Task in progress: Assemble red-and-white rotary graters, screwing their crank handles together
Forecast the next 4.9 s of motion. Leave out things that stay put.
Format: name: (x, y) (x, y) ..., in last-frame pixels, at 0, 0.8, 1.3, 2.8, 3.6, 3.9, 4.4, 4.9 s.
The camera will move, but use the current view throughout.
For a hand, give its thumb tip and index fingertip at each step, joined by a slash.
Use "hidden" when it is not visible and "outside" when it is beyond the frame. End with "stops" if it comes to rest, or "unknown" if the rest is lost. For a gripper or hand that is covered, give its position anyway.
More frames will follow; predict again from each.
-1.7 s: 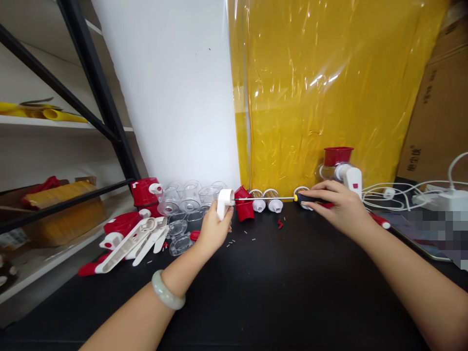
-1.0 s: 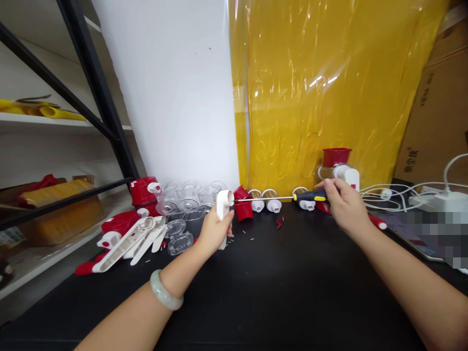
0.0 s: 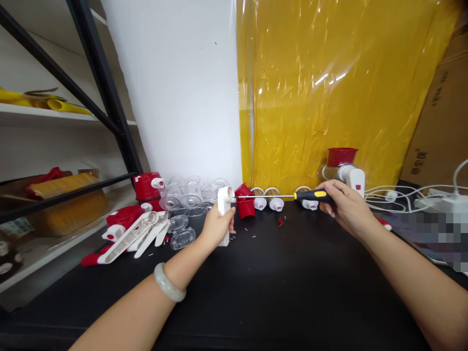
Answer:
right hand: (325, 184)/(320, 191) (331, 180)/(321, 191) (326, 181)/(321, 192) (325, 183)/(317, 189) (324, 184)/(318, 194) (318, 191)/(319, 183) (316, 196)/(317, 179) (327, 185)/(323, 181)

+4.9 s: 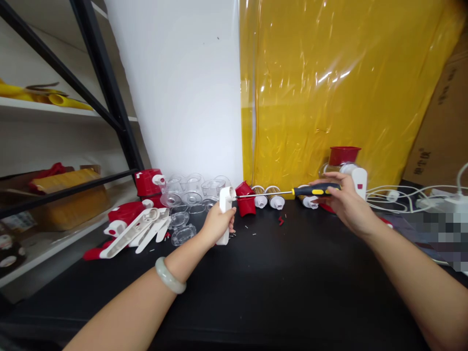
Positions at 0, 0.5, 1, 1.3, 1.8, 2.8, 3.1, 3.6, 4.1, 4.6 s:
right hand: (329, 184)/(325, 180) (323, 185)/(320, 187) (331, 183)/(325, 182) (324, 184)/(323, 193) (323, 189)/(323, 183) (321, 187)/(324, 201) (320, 192)/(321, 188) (319, 193)/(321, 197) (316, 192)/(320, 201) (316, 191)/(321, 203)

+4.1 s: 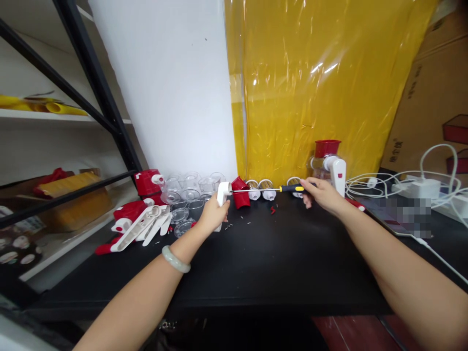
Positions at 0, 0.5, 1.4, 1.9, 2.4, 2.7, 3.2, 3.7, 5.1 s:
left hand: (231, 203)/(227, 198) (228, 202)/(226, 198) (227, 201)/(225, 196) (228, 202)/(226, 197) (227, 201)/(226, 198) (227, 201)/(225, 195) (223, 197)/(221, 193) (224, 199)/(222, 195) (228, 204)/(226, 200)
right hand: (299, 182)/(303, 191) (298, 181)/(303, 192) (298, 184)/(302, 190) (298, 183)/(301, 186) (297, 187)/(298, 180) (295, 188)/(293, 184) (297, 183)/(296, 186) (293, 184)/(296, 195) (295, 181)/(303, 194)

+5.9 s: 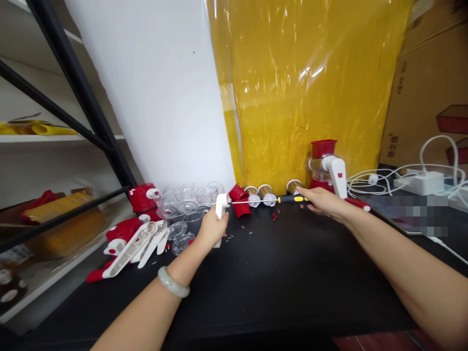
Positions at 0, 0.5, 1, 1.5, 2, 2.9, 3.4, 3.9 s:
white plastic crank handle: (221, 207) (225, 210) (222, 207) (222, 205) (231, 210) (230, 210) (233, 211) (234, 213)
black-and-yellow screwdriver: (276, 199) (278, 194) (277, 200) (281, 196) (291, 207) (290, 200) stops
left hand: (228, 215)/(226, 211) (231, 218)/(230, 214) (228, 215)/(226, 211) (225, 210)/(223, 208) (234, 219)/(231, 214) (246, 223)/(238, 213) (245, 224)/(238, 213) (246, 226)/(239, 214)
right hand: (294, 187)/(302, 203) (297, 190)/(300, 190) (294, 188)/(307, 205) (300, 183)/(310, 200) (301, 188)/(316, 202) (308, 183)/(313, 195) stops

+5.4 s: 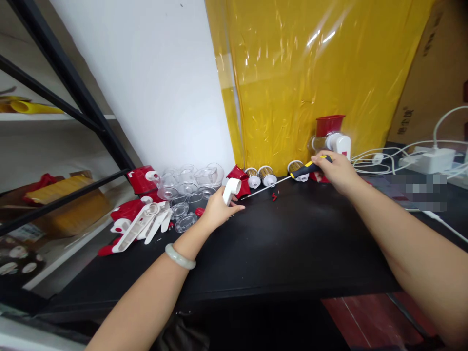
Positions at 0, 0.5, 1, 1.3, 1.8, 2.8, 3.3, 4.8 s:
white plastic crank handle: (230, 191) (213, 185) stops
black-and-yellow screwdriver: (290, 176) (288, 174) (286, 172) (286, 172) (286, 172) (286, 173) hidden (276, 170)
left hand: (244, 207)/(234, 195) (229, 185)/(225, 191) (231, 186)/(227, 194) (232, 187)/(227, 193) (231, 187)/(226, 191) (229, 186)/(225, 190) (230, 188)/(222, 188) (228, 195)/(223, 191)

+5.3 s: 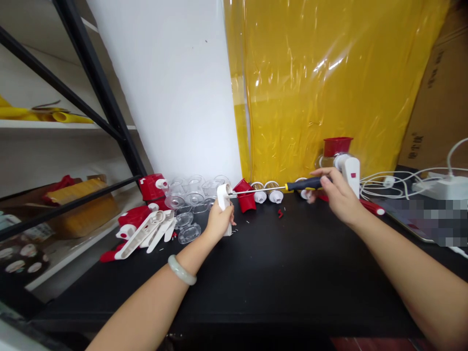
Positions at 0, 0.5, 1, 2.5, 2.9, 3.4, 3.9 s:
right hand: (315, 180)/(314, 177) (317, 181)/(317, 174) (311, 182)/(311, 183) (308, 183)/(310, 185) (310, 181)/(312, 186) (312, 178)/(315, 187) (312, 178)/(314, 182)

